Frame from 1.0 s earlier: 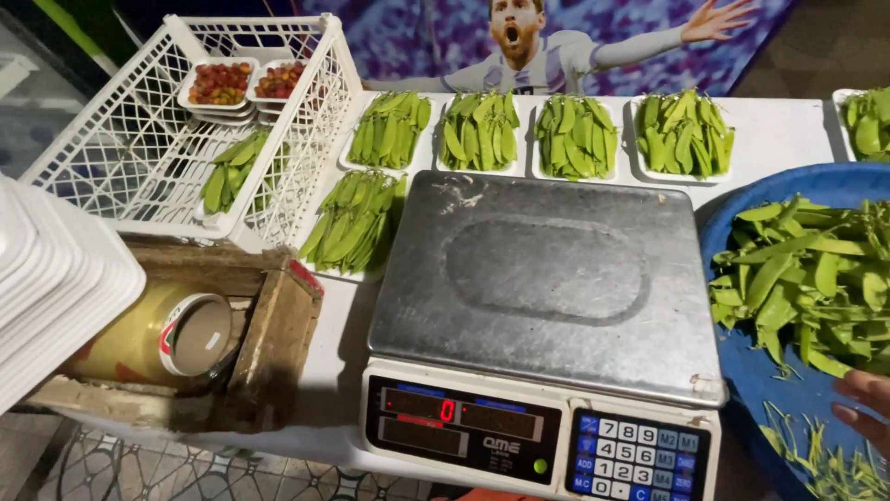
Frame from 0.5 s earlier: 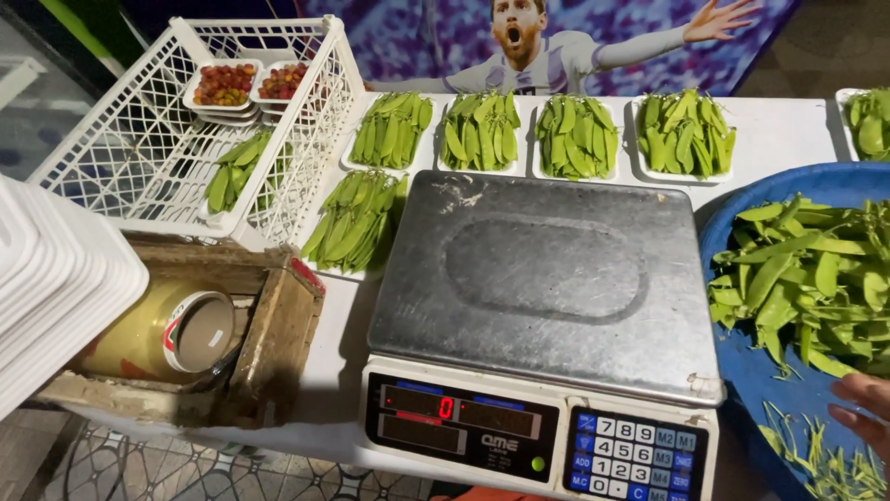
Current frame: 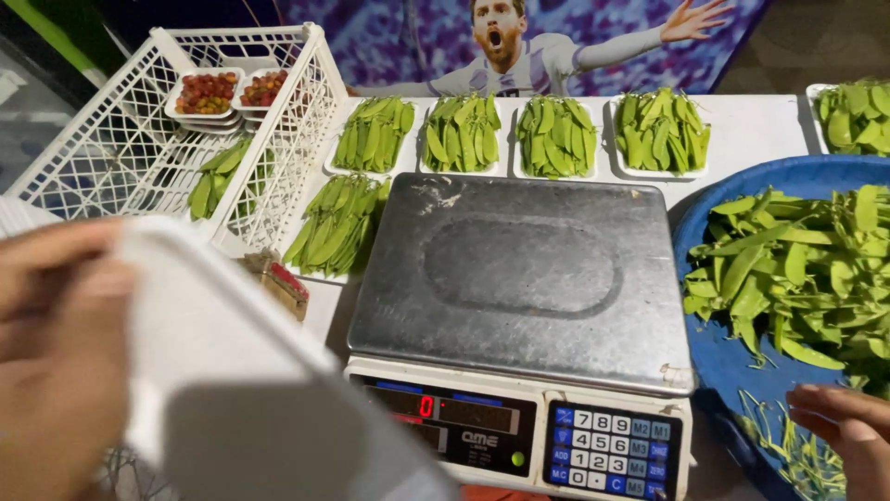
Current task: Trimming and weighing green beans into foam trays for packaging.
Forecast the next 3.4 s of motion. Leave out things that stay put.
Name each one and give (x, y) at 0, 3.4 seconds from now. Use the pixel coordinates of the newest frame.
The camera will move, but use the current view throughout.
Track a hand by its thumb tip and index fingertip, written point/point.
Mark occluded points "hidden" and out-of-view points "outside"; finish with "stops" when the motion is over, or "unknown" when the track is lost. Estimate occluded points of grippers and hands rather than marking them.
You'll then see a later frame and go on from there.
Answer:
empty white foam tray: (257, 397) (550, 280)
left hand: (117, 266)/(107, 228) (443, 399)/(425, 326)
right hand: (847, 413)/(821, 390) (764, 439)/(745, 413)

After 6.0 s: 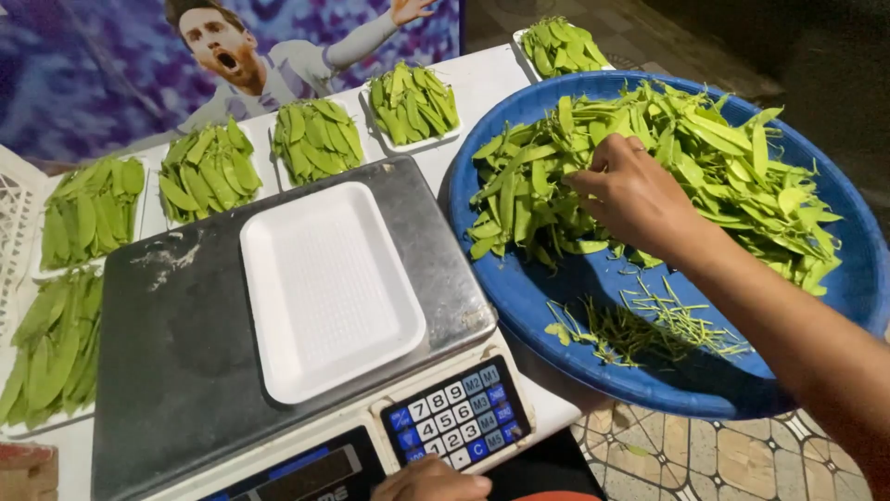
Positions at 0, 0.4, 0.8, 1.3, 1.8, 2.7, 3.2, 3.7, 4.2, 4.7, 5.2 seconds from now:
small bunch of flat green pods: hidden (589, 203) (574, 284) (586, 301) (588, 309) (616, 331) (585, 328) (578, 307) (578, 307) hidden hidden
left hand: (497, 493)/(506, 485) (580, 408)/(595, 391) (591, 289)/(566, 249) (572, 290)/(551, 254) (571, 286)/(570, 285) (599, 302)/(603, 311) (555, 291)/(554, 301) (566, 299)/(559, 297) (559, 304)/(557, 303) (570, 309)/(561, 314) (574, 340)/(564, 350)
right hand: (583, 202)/(573, 183) (595, 163)/(590, 171) (591, 235)/(579, 236) (587, 260)/(572, 256) (580, 282)/(576, 277) (617, 287)/(617, 299) (611, 255)/(608, 253) (590, 301)/(575, 292) (586, 284)/(573, 280) (586, 279)/(595, 293) (588, 314)/(599, 332)

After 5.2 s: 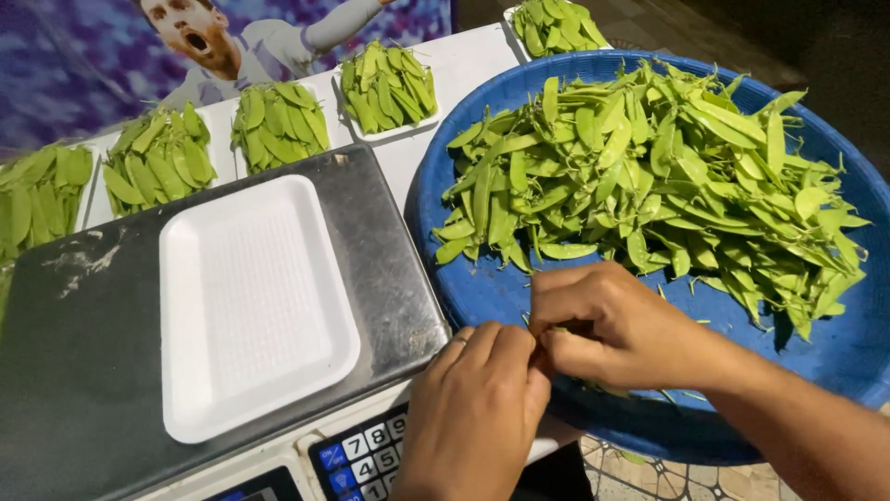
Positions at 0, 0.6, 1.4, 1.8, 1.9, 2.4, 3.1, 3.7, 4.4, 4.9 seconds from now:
small bunch of flat green pods: hidden (634, 369) (587, 350) (564, 353) (563, 358) (536, 376) (561, 383) (548, 400) (549, 394) (544, 400)
left hand: (534, 361)/(521, 372) (569, 369)/(568, 384) (561, 335)/(574, 324) (523, 302)/(559, 276) (505, 304)/(564, 290) (496, 319)/(569, 323) (547, 322)/(565, 309) (544, 335)/(546, 303) (535, 329)/(543, 303) (534, 338)/(541, 310)
right hand: (547, 334)/(560, 354) (584, 319)/(585, 343) (580, 255)/(531, 256) (584, 289)/(529, 254) (606, 213)/(576, 194) (580, 157)/(574, 148) (583, 239)/(565, 230) (626, 149)/(618, 149) (598, 209)/(586, 191) (604, 192)/(604, 182)

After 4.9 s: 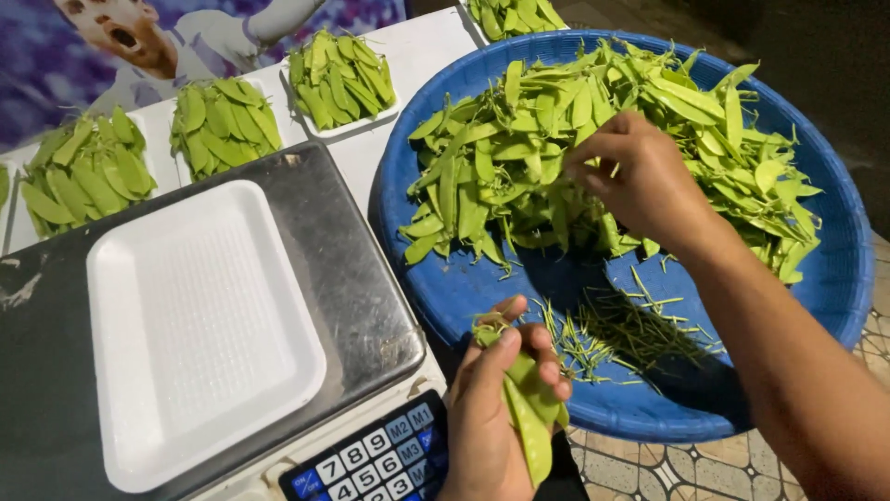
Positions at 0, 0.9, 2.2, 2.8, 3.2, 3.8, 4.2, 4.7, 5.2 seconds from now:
small bunch of flat green pods: (530, 397) (515, 394) (557, 389) (544, 402) (540, 397) (535, 394) (532, 390) (541, 400) (520, 393)
left hand: (515, 334)/(521, 304) (479, 325)/(503, 301) (507, 322)/(573, 314) (558, 354)/(555, 311) (549, 344)/(547, 304) (542, 343)/(539, 305) (514, 327)/(528, 298) (537, 343)/(540, 304) (487, 333)/(510, 299)
right hand: (574, 177)/(573, 168) (553, 273)/(559, 269) (583, 307)/(536, 298) (581, 184)/(594, 179) (602, 163)/(604, 164) (590, 192)/(586, 190) (578, 217)/(570, 214) (546, 267)/(520, 253) (535, 264)/(531, 263)

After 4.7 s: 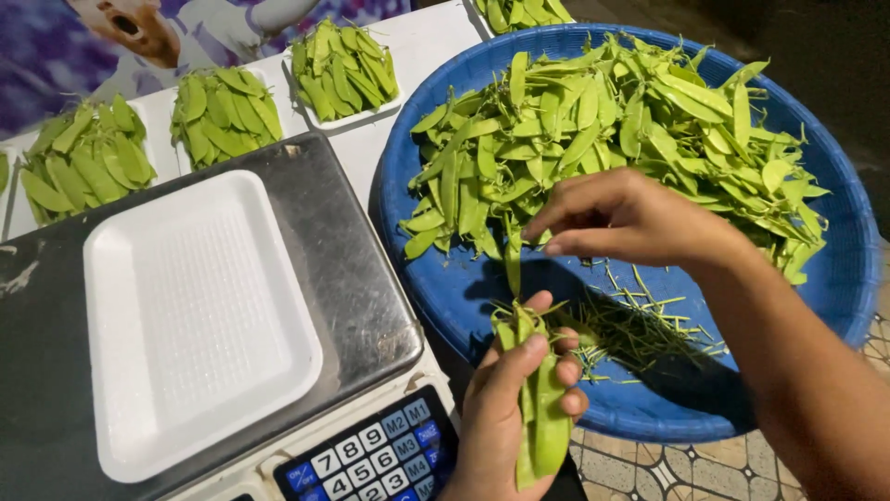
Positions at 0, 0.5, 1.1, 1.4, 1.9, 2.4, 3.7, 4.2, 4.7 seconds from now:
small bunch of flat green pods: (540, 395) (519, 387) (527, 387) (519, 400) (519, 401) (520, 404) (522, 392) (523, 378) (537, 388)
left hand: (537, 338)/(541, 299) (487, 327)/(511, 293) (521, 335)/(508, 292) (513, 336)/(510, 298) (516, 338)/(515, 300) (517, 341)/(515, 302) (506, 328)/(500, 296) (472, 319)/(503, 300) (546, 341)/(533, 307)
right hand: (548, 260)/(522, 247) (537, 259)/(533, 258) (567, 294)/(569, 292) (554, 314)/(561, 315) (588, 197)/(570, 207) (579, 216)/(607, 230) (536, 270)/(541, 269) (552, 274)/(543, 269) (536, 294)/(510, 274)

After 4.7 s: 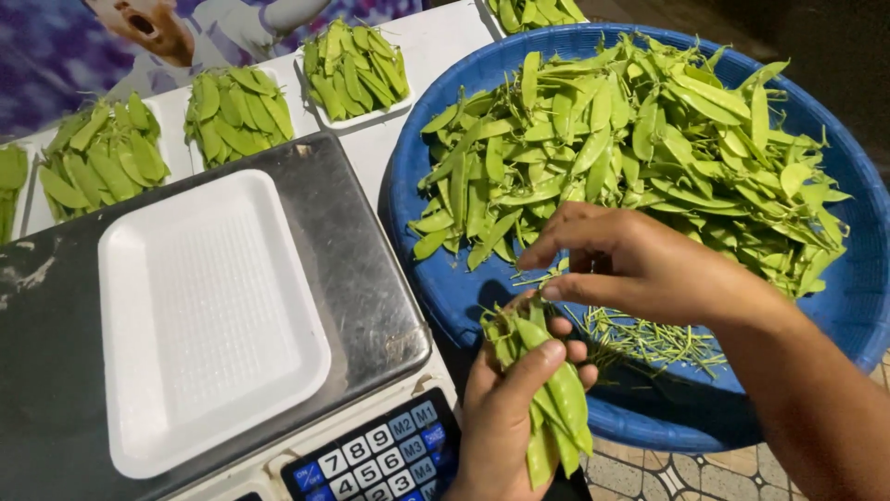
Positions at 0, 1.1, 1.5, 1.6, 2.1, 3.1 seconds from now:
small bunch of flat green pods: (545, 390) (503, 418) (469, 496) (464, 493) outside outside
left hand: (555, 343)/(541, 308) (491, 361)/(452, 298) outside/(458, 374) outside/(459, 376) (472, 484)/(462, 407) outside/(423, 444)
right hand: (545, 295)/(519, 275) (679, 458)/(595, 345) outside/(530, 383) (546, 473)/(517, 408) (552, 466)/(560, 451) (573, 465)/(494, 372)

